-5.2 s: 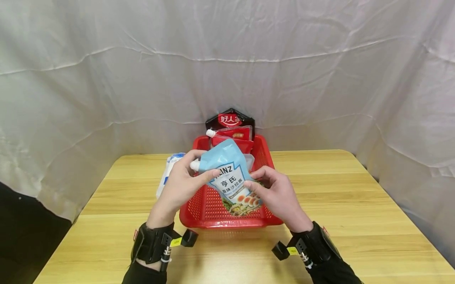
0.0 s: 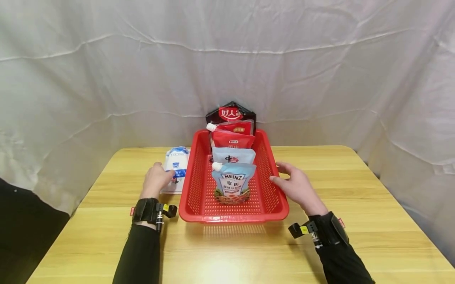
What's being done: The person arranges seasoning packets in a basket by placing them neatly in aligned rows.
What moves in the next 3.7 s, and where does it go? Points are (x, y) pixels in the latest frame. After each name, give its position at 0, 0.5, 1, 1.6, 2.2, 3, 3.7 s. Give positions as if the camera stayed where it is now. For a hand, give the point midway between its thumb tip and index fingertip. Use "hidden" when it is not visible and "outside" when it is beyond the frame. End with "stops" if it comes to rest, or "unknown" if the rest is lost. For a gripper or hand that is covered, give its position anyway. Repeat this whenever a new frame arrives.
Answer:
white and blue sea salt pouch: (176, 170) (176, 170) (177, 170) (175, 170) (171, 172) (161, 157) (177, 151)
left hand: (168, 168) (168, 166) (172, 173) (170, 171) (162, 169) (146, 154) (161, 146)

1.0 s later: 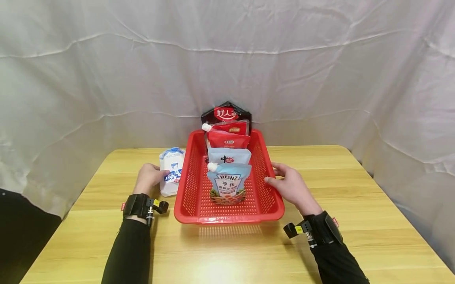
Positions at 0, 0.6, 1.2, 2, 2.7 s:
white and blue sea salt pouch: (172, 170) (170, 171) (166, 173) (155, 158) (171, 151)
left hand: (167, 174) (165, 172) (158, 170) (140, 155) (156, 147)

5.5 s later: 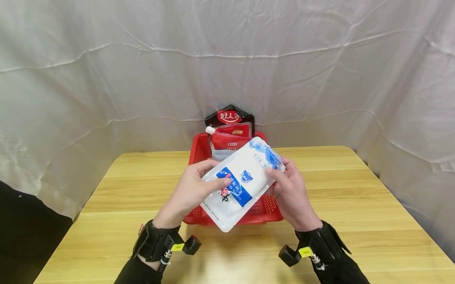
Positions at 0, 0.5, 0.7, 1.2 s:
white and blue sea salt pouch: (240, 183) (234, 196) (236, 204) (236, 202)
left hand: (231, 174) (228, 184) (232, 191) (229, 188)
right hand: (271, 162) (262, 170) (261, 181) (261, 182)

